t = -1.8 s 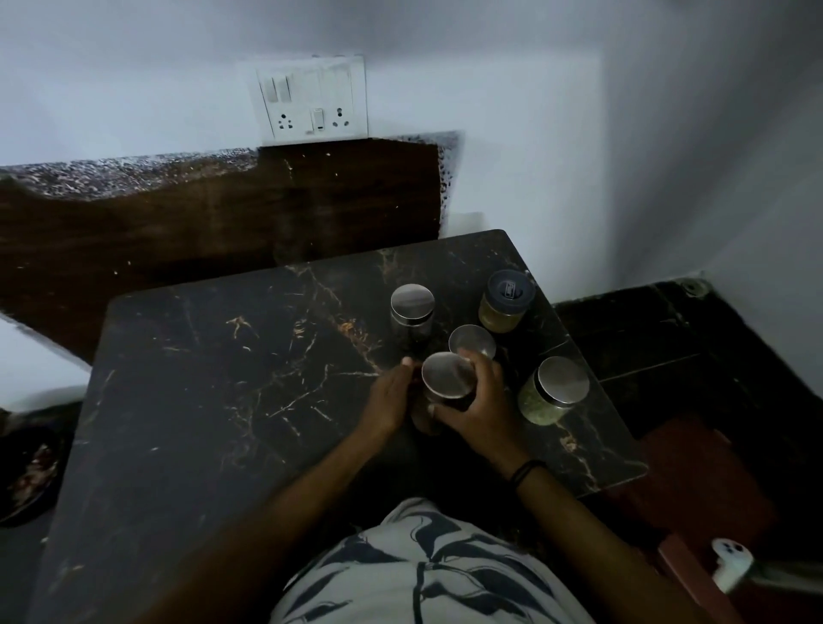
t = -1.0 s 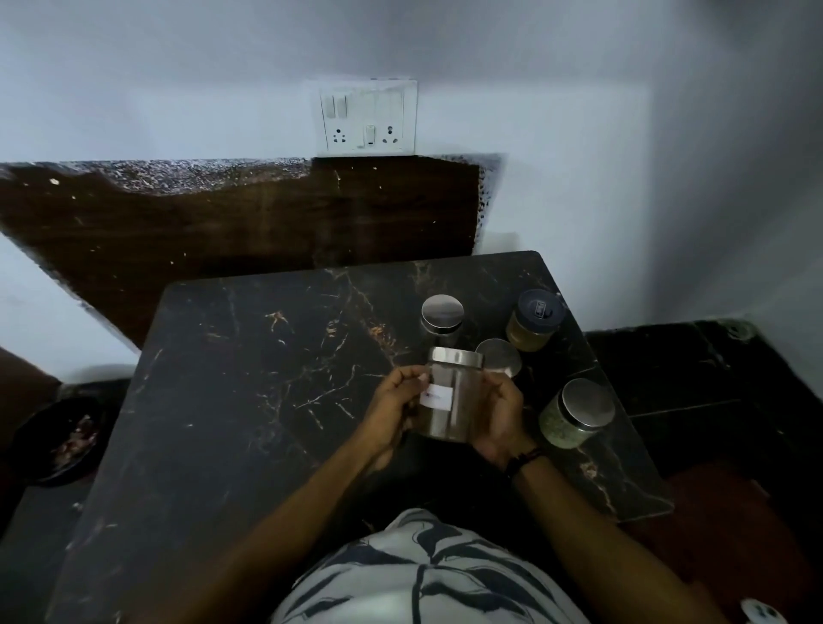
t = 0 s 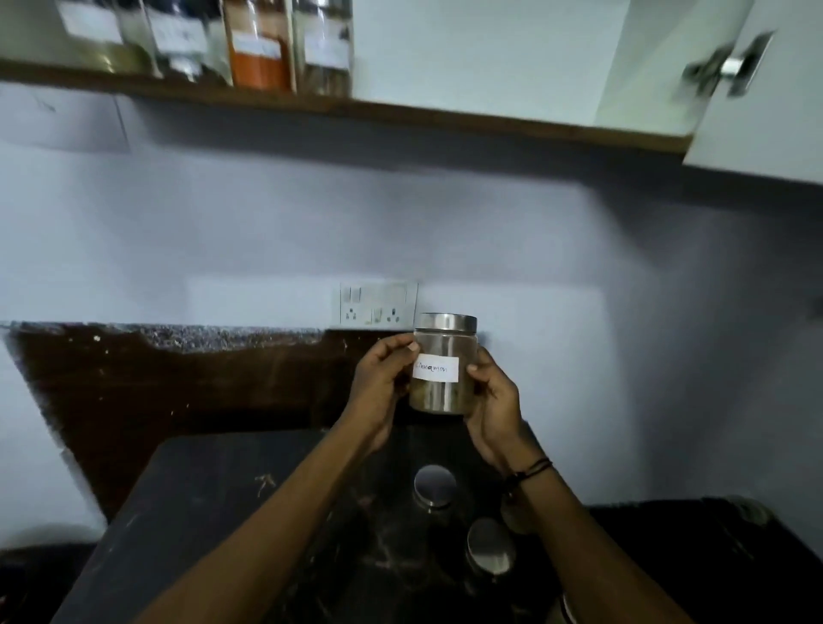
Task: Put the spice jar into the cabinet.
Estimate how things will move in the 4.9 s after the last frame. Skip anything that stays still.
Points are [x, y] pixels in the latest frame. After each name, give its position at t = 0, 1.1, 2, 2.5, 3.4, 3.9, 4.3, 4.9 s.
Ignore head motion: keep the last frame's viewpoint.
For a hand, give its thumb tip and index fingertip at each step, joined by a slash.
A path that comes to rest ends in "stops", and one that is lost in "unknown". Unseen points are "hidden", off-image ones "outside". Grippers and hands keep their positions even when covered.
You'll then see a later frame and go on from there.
steel-lidded jar of brown spice (cinnamon): [444, 364] [412, 25] [389, 50] stops
steel-lidded jar of cloves: [435, 499] [435, 499] [435, 499] [435, 499] [437, 477] [424, 453] [421, 466] [417, 331]
left hand: [414, 350]/[420, 343] [380, 6]/outside [381, 56]/[383, 62] [409, 234]/[425, 235] [434, 479]/[420, 454] [394, 436]/[406, 439] [395, 448]/[404, 453] [386, 315]/[396, 316]
right hand: [465, 366]/[450, 344] [433, 45]/[432, 11] [399, 64]/[400, 69] [421, 241]/[411, 234] [425, 493]/[436, 465] [427, 445]/[448, 421] [443, 439]/[429, 439] [432, 332]/[420, 296]

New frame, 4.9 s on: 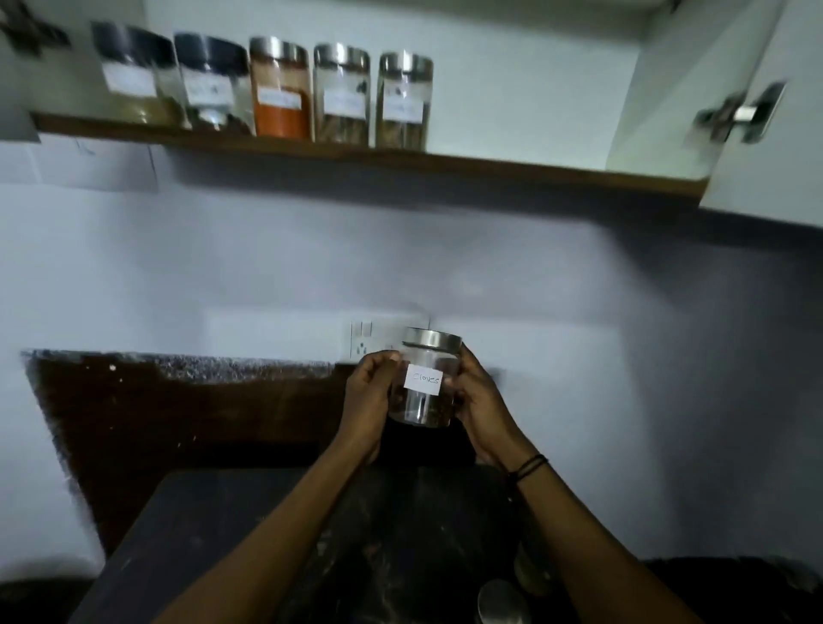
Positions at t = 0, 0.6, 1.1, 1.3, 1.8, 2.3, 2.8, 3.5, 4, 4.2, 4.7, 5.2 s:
steel-lidded jar of cloves: [426, 378] [467, 167] [481, 61] [479, 72] [468, 94] stops
steel-lidded jar of black pepper: [502, 607] [502, 607] [502, 607] [502, 607] [502, 607] [502, 607] [502, 607] [503, 617] [511, 605] [506, 593] outside [493, 556]
left hand: [395, 359]/[404, 360] [430, 173]/[429, 157] [441, 78]/[449, 73] [450, 99]/[457, 92] [452, 120]/[447, 124] [469, 154]/[478, 151] [499, 377]/[513, 380] [496, 593]/[498, 593] [474, 563]/[484, 590] [474, 560]/[488, 583] [465, 581]/[478, 596] [464, 517]/[469, 533]
right hand: [441, 380]/[429, 342] [492, 188]/[494, 167] [503, 97]/[502, 74] [496, 111]/[489, 94] [475, 136]/[476, 128] [496, 168]/[491, 156] [510, 391]/[504, 378] outside/[521, 598] [518, 606]/[541, 567] [521, 584]/[520, 553] [530, 591]/[503, 580] [522, 537]/[507, 535]

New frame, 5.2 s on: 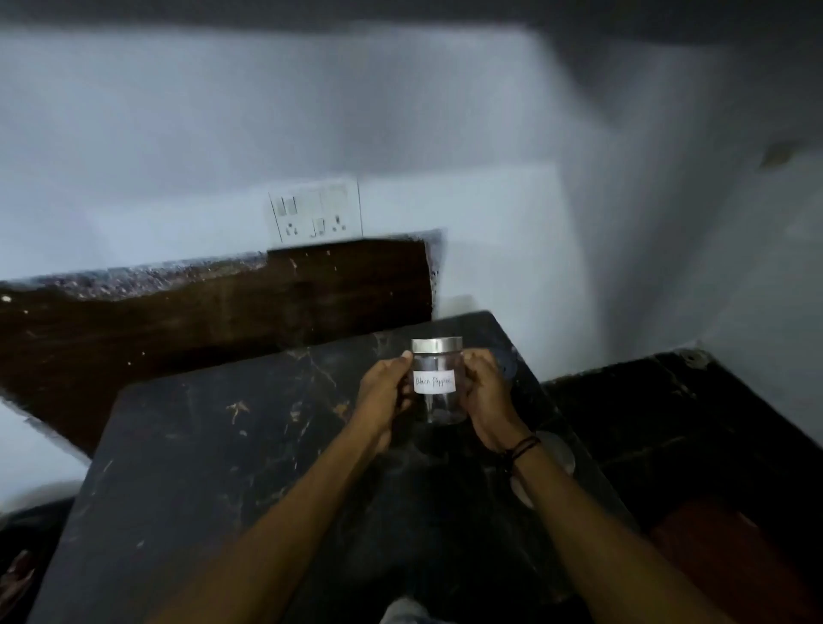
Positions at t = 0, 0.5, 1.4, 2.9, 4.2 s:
steel-lidded jar of black pepper: [438, 381] [419, 207] outside outside outside
steel-lidded jar of green fennel seeds: [545, 463] hidden hidden hidden [530, 428]
left hand: [409, 356]/[417, 369] [383, 178]/[387, 188] outside [462, 63]/[474, 62] [495, 393]/[505, 408]
right hand: [464, 361]/[451, 363] [444, 215]/[440, 180] outside [477, 73]/[474, 60] [527, 428]/[554, 390]

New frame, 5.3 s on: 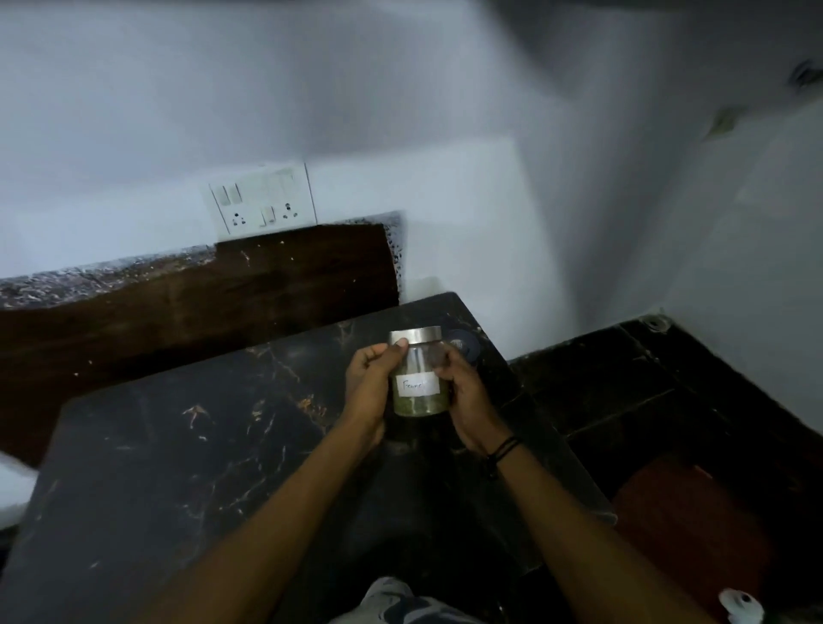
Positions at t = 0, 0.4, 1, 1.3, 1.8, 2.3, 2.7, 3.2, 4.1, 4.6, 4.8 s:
steel-lidded jar of green fennel seeds: [419, 372] [403, 208] outside outside outside outside outside stops
dark-lidded jar of coriander powder: [465, 349] [465, 349] hidden hidden hidden hidden hidden [454, 344] [450, 345] [448, 334] [441, 344]
left hand: [404, 347]/[397, 352] [380, 175]/[374, 178] outside outside outside outside outside [450, 309]/[458, 311] [440, 340]/[439, 338] [416, 318]/[431, 330] [408, 330]/[422, 341]
right hand: [434, 368]/[423, 346] [424, 220]/[430, 179] outside outside outside outside outside [448, 323]/[451, 305] [438, 354]/[469, 328] [469, 317]/[474, 308] [461, 323]/[460, 320]

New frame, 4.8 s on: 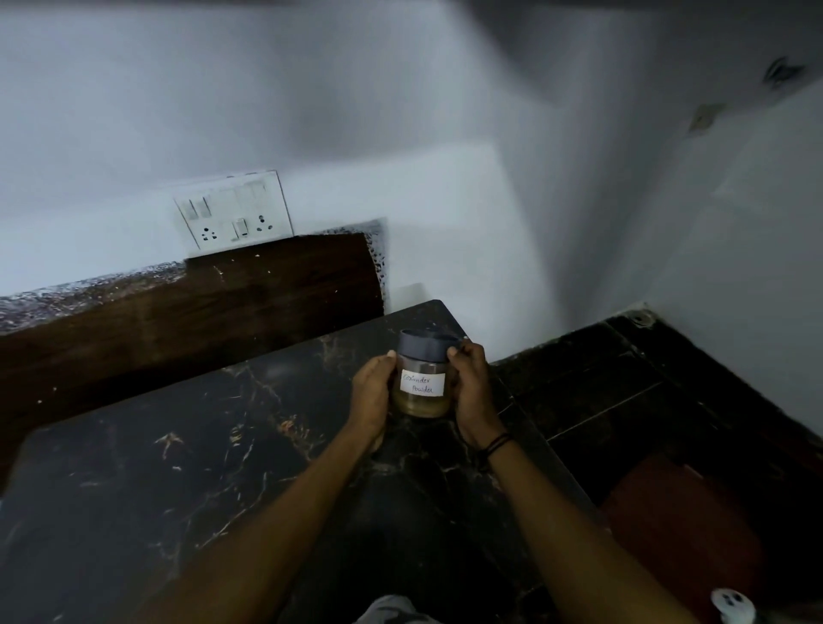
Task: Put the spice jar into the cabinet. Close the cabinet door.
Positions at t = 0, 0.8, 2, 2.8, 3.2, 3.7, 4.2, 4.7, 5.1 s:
dark-lidded jar of coriander powder: [426, 372] [411, 213] outside outside outside outside outside outside hidden
left hand: [391, 356]/[406, 366] [363, 198]/[380, 206] outside outside outside unknown
right hand: [446, 348]/[446, 343] [441, 221]/[443, 182] outside outside outside unknown

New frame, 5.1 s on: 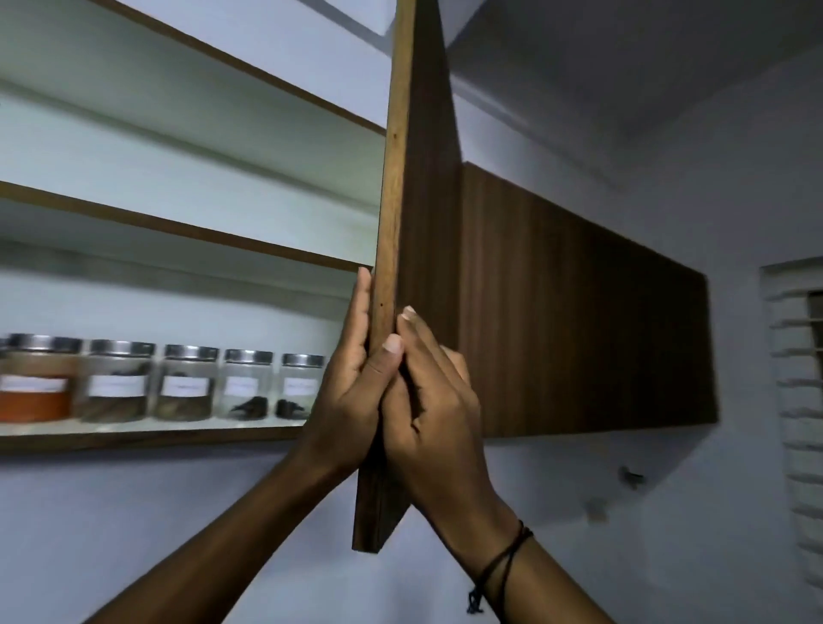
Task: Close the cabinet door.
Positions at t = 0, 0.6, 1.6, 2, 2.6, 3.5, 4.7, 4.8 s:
wood-grain cabinet door with white inside: [414, 264] [354, 280] [329, 282] stops
left hand: [397, 336]/[372, 269] [194, 363]/[207, 333] outside unknown
right hand: [396, 363]/[395, 313] [207, 404]/[215, 353] outside unknown

